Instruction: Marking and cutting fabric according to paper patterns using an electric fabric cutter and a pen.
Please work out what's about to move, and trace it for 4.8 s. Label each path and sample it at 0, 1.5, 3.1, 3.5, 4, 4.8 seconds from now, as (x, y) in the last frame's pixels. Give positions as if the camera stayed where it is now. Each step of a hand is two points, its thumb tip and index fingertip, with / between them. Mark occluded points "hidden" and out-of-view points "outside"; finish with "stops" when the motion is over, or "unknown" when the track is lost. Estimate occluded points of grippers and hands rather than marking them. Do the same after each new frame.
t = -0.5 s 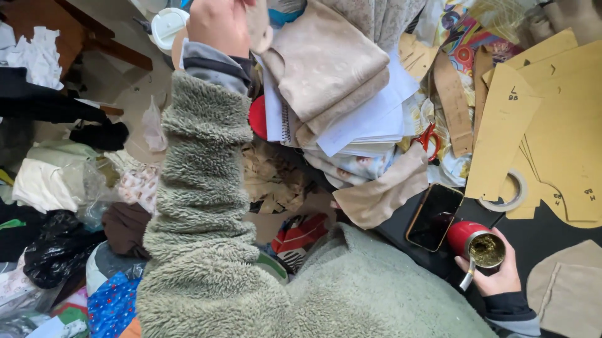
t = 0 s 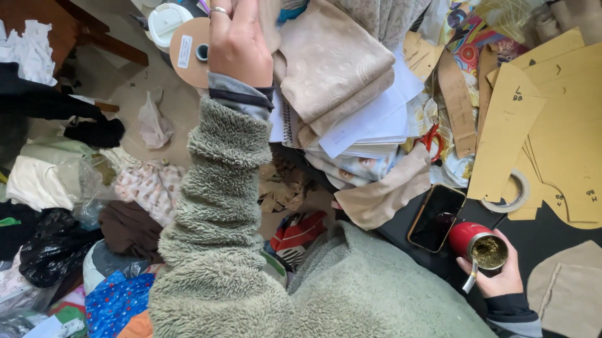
folded beige fabric: (334, 61) (269, 27) (327, 57) (359, 81) (361, 88) (382, 139)
embossed beige fabric: (270, 26) (324, 75) (304, 69) stops
left hand: (254, 19)/outside (252, 10)/(240, 3) (343, 129)/(339, 111) (301, 108)/(299, 100) (382, 132)/(368, 116) (374, 96)/(358, 87)
right hand: (460, 264)/(497, 233) (355, 60)/(333, 63) (401, 60)/(371, 19) (376, 147)/(362, 123) (396, 129)/(431, 58) (431, 193)/(418, 187)

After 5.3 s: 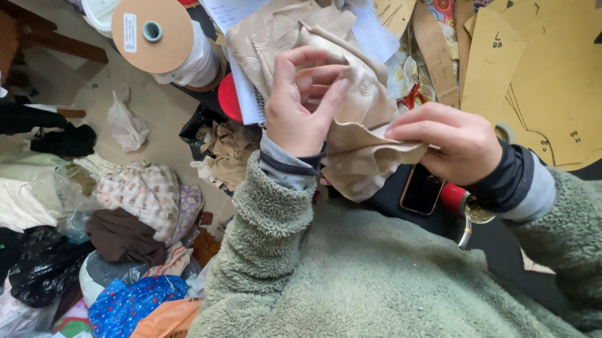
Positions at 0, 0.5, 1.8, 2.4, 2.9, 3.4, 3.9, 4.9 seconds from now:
folded beige fabric: (357, 117) (358, 131) (467, 78) hidden hidden hidden hidden hidden
small cut beige fabric piece: (536, 264) (536, 264) (536, 264) (536, 264) outside outside (458, 153) (448, 165)
left hand: (348, 86)/(324, 60) (354, 95)/(322, 77) (444, 34)/(456, 10) unknown
right hand: (407, 146)/(390, 137) (413, 184)/(404, 180) outside (577, 328)/(585, 316) (539, 264)/(556, 267) outside (479, 187)/(478, 163) outside

